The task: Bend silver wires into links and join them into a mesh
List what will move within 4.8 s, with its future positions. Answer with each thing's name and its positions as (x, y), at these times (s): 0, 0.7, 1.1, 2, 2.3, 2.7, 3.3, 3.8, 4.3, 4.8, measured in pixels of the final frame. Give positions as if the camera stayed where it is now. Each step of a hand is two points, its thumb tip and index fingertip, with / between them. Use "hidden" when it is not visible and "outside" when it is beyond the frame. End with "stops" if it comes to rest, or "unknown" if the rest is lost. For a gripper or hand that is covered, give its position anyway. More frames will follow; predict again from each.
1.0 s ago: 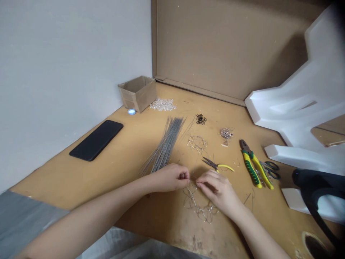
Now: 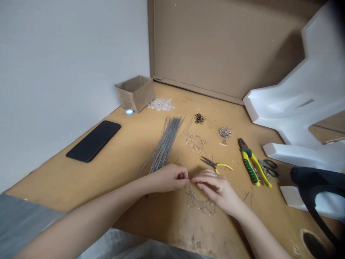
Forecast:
silver wire mesh ring: (199, 197) (202, 194) (202, 196) (203, 196) (203, 200) (202, 195) (199, 202) stops
left hand: (189, 182)/(186, 184) (193, 176)/(188, 178) (191, 184)/(189, 185) (193, 180)/(188, 186) (195, 186)/(193, 189) (195, 186)/(190, 188) (189, 179)/(187, 184) (189, 179)/(187, 184) (190, 180)/(187, 185) (190, 180)/(187, 181)
right hand: (199, 184)/(192, 184) (210, 179)/(205, 177) (202, 187)/(201, 191) (207, 184)/(202, 184) (205, 188)/(199, 187) (205, 183)/(200, 176) (208, 186)/(199, 181) (207, 184)/(198, 181) (207, 183)/(199, 180) (202, 183)/(197, 180)

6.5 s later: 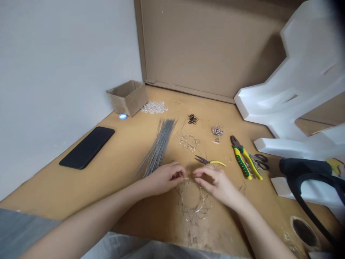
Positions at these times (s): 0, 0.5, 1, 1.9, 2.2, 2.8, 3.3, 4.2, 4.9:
silver wire mesh ring: (192, 199) (191, 201) (188, 178) (187, 189) (188, 190) (187, 191) stops
left hand: (182, 179)/(184, 180) (185, 198)/(188, 182) (182, 173)/(185, 164) (184, 176)/(186, 169) (181, 171)/(177, 171) (178, 169)/(177, 173) (176, 163)/(175, 166) (177, 160)/(175, 163) (192, 164)/(189, 156)
right hand: (197, 179)/(194, 176) (205, 201)/(211, 210) (202, 167)/(199, 170) (197, 176)/(193, 168) (194, 179)/(192, 177) (197, 176)/(193, 174) (216, 164)/(213, 164) (205, 171)/(203, 174) (189, 161)/(191, 161)

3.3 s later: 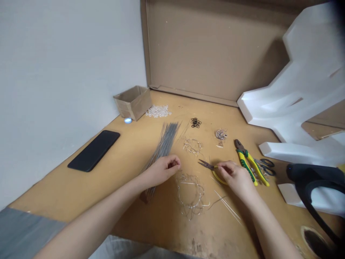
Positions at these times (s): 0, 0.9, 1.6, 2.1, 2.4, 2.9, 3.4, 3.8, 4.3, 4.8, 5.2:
yellow needle-nose pliers: (211, 168) (211, 168) (211, 168) (212, 168) (218, 160) (212, 164) (206, 169) (210, 166) (203, 172) (207, 170) (205, 169)
short silver wire: hidden hidden (193, 167) (190, 155) (192, 156) (197, 171) (196, 175) (198, 171) (197, 175) stops
left hand: (180, 167)/(179, 169) (180, 164)/(179, 167) (196, 168)/(193, 160) (184, 159)/(187, 158) (186, 160)/(192, 157) (187, 170)/(193, 169) (190, 175)/(186, 178) (192, 171)/(192, 172) (193, 179)/(189, 180) (193, 174)/(190, 178) (194, 172)/(194, 175)
right hand: (220, 169)/(217, 168) (210, 176)/(207, 178) (193, 165)/(195, 165) (223, 181)/(214, 166) (222, 166)/(218, 163) (207, 171)/(206, 175) (200, 178)/(202, 182) (203, 177)/(202, 178) (199, 182)/(198, 181) (202, 179)/(200, 183) (199, 178)/(197, 182)

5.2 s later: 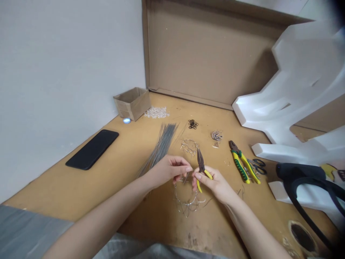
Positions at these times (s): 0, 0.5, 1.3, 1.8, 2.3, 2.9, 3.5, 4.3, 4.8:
yellow needle-nose pliers: (202, 166) (204, 168) (205, 166) (206, 165) (205, 165) (207, 166) (205, 167) (203, 169) (206, 174)
left hand: (191, 169)/(191, 172) (192, 177)/(191, 176) (192, 175)/(190, 177) (194, 171)/(193, 170) (190, 173)/(189, 176) (195, 175)/(192, 177) (193, 169)/(191, 171) (190, 165)/(187, 168) (186, 160)/(181, 162)
right hand: (196, 174)/(194, 178) (197, 175)/(196, 178) (199, 175)/(197, 178) (200, 172)/(197, 176) (199, 173)/(198, 176) (202, 174)/(200, 178) (198, 175)/(196, 178) (204, 173)/(196, 175) (213, 173)/(208, 167)

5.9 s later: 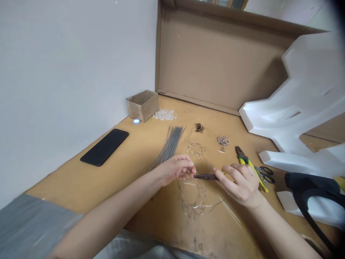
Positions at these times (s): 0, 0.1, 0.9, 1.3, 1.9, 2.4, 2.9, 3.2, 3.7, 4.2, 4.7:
yellow needle-nose pliers: (212, 176) (212, 176) (213, 177) (217, 178) (217, 178) (222, 176) (221, 176) (225, 174) (213, 179) (202, 168) (211, 163)
short silver wire: (194, 176) (193, 176) (195, 175) (198, 173) (199, 172) (196, 168) (197, 169) (193, 169) (191, 174) (194, 170) (191, 169)
left hand: (196, 164)/(191, 166) (196, 164)/(191, 167) (196, 163)/(191, 166) (197, 167)/(195, 170) (198, 171)/(199, 175) (193, 170)/(194, 172) (192, 167)/(193, 171) (194, 165)/(190, 167) (194, 167)/(189, 169) (193, 170)/(190, 172) (193, 165)/(188, 165)
right hand: (221, 176)/(213, 171) (220, 176)/(213, 171) (217, 177)/(215, 171) (218, 179)/(217, 178) (220, 180)/(219, 183) (222, 177)/(224, 180) (224, 177)/(223, 173) (227, 177)/(226, 169) (221, 179)/(214, 173) (196, 173)/(197, 172) (209, 167)/(210, 163)

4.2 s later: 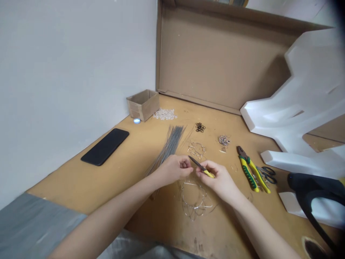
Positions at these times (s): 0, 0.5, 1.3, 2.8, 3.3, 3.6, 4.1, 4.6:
yellow needle-nose pliers: (202, 168) (212, 164) (205, 171) (201, 165) (202, 167) (205, 162) (207, 173) (205, 173)
short silver wire: (194, 170) (191, 169) (189, 171) (195, 167) (199, 165) (196, 163) (193, 162) (192, 164)
left hand: (194, 170)/(191, 172) (193, 165)/(189, 165) (192, 164)/(185, 164) (197, 164)/(194, 164) (197, 166)/(194, 168) (194, 164)/(191, 167) (192, 161)/(189, 163) (191, 162)/(189, 163)
right hand: (197, 173)/(198, 172) (210, 167)/(211, 163) (210, 168)/(208, 166) (196, 172)/(193, 174) (199, 176)/(195, 178) (200, 168)/(198, 173) (212, 170)/(207, 165) (211, 169)/(206, 166)

